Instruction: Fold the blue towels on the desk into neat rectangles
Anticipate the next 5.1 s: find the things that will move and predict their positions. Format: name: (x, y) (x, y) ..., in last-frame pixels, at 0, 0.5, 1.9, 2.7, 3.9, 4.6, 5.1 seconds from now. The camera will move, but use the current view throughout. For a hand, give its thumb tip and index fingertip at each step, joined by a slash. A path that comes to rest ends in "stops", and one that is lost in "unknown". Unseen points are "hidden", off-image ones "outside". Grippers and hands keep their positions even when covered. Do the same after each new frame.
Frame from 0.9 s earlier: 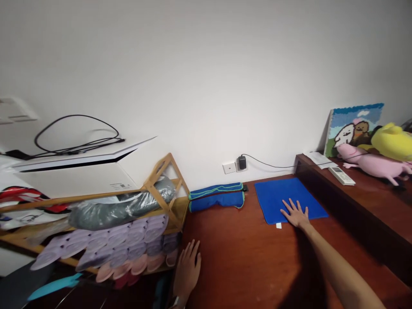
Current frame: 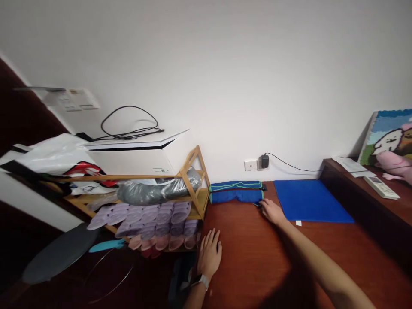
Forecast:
blue towel with green trim: (236, 197) (240, 205) (268, 306) outside outside (282, 300) (273, 264)
left hand: (217, 243)/(220, 231) (218, 244)/(220, 231) (268, 226)/(270, 219) (267, 277)/(269, 267) outside (195, 232)/(191, 228) (226, 237)/(225, 226)
right hand: (265, 208)/(260, 202) (258, 228)/(251, 223) (281, 262)/(269, 235) (281, 287)/(268, 270) unknown

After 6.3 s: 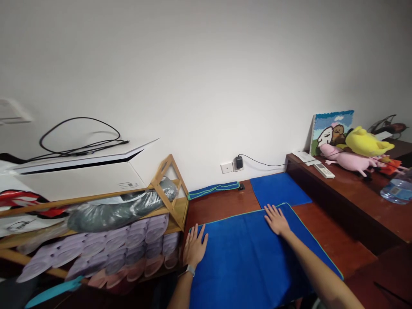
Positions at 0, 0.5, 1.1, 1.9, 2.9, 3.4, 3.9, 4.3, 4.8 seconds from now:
right hand: (265, 217)/(264, 207) (281, 214)/(282, 204) (255, 218)/(255, 206) (282, 212)/(284, 203) (276, 214)/(278, 204) (252, 221)/(251, 208) (268, 219)/(268, 208) (285, 213)/(286, 204) (247, 222)/(246, 209)

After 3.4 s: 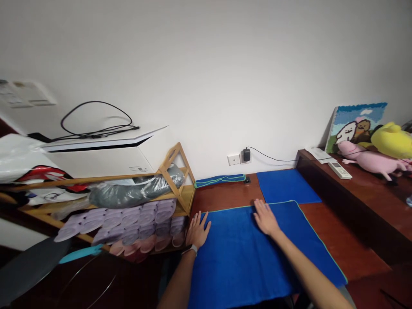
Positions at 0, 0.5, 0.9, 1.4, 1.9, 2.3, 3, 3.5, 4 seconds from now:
right hand: (256, 214)/(255, 202) (272, 213)/(272, 203) (290, 210)/(293, 201) (250, 214)/(250, 202) (258, 214)/(261, 203) (288, 208)/(292, 200) (252, 217)/(253, 206) (288, 208)/(293, 200) (241, 219)/(242, 208)

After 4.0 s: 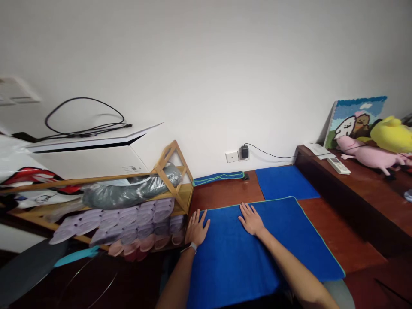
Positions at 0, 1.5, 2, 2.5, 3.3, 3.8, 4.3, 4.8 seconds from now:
blue towel with green trim: (255, 250) (253, 245) (250, 247) (251, 247) (229, 270) (224, 265) (214, 273) (208, 270)
left hand: (208, 220)/(205, 210) (233, 237)/(232, 223) (337, 281)/(329, 267) unknown
right hand: (240, 216)/(241, 205) (295, 205)/(295, 197) (296, 197)/(295, 194) (296, 197)/(294, 198) (206, 206)/(204, 207) (196, 221)/(193, 225) (196, 212)/(197, 213) (274, 201)/(265, 190)

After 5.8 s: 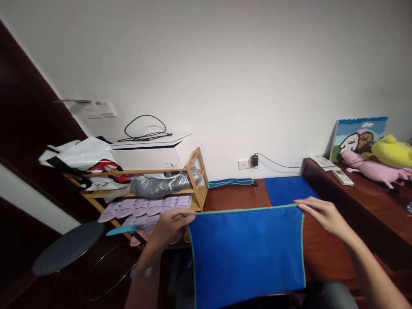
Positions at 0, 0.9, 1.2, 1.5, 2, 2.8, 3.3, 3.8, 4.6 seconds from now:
blue towel with green trim: (248, 255) (245, 235) (245, 237) (244, 236) (245, 239) (244, 239) stops
left hand: (195, 214)/(194, 211) (232, 242)/(233, 229) (238, 249)/(238, 234) (245, 250)/(248, 237) (228, 247)/(227, 236) (231, 234)/(229, 225) (222, 233)/(220, 223) (226, 229)/(225, 220) (231, 220)/(231, 211)
right hand: (300, 206)/(293, 202) (259, 241)/(259, 228) (258, 244)/(260, 230) (250, 244)/(249, 231) (265, 240)/(267, 228) (255, 230)/(257, 220) (263, 230)/(267, 220) (258, 225)/(261, 216) (249, 218)/(250, 209)

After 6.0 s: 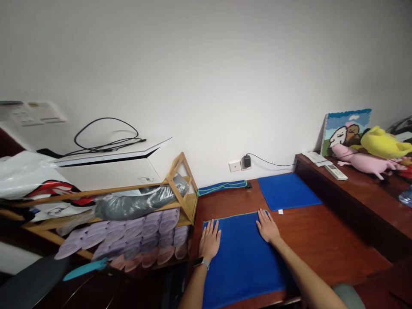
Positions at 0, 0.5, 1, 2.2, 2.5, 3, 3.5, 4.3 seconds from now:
left hand: (218, 231)/(217, 221) (235, 239)/(235, 227) (224, 252)/(223, 237) (215, 265)/(210, 250) (232, 248)/(230, 234) (219, 242)/(218, 232) (219, 231)/(215, 221) (221, 233)/(219, 222)
right hand: (256, 221)/(258, 211) (244, 238)/(243, 225) (253, 244)/(254, 229) (267, 248)/(271, 234) (250, 243)/(251, 229) (258, 233)/(259, 221) (257, 222)/(259, 212) (252, 224)/(252, 214)

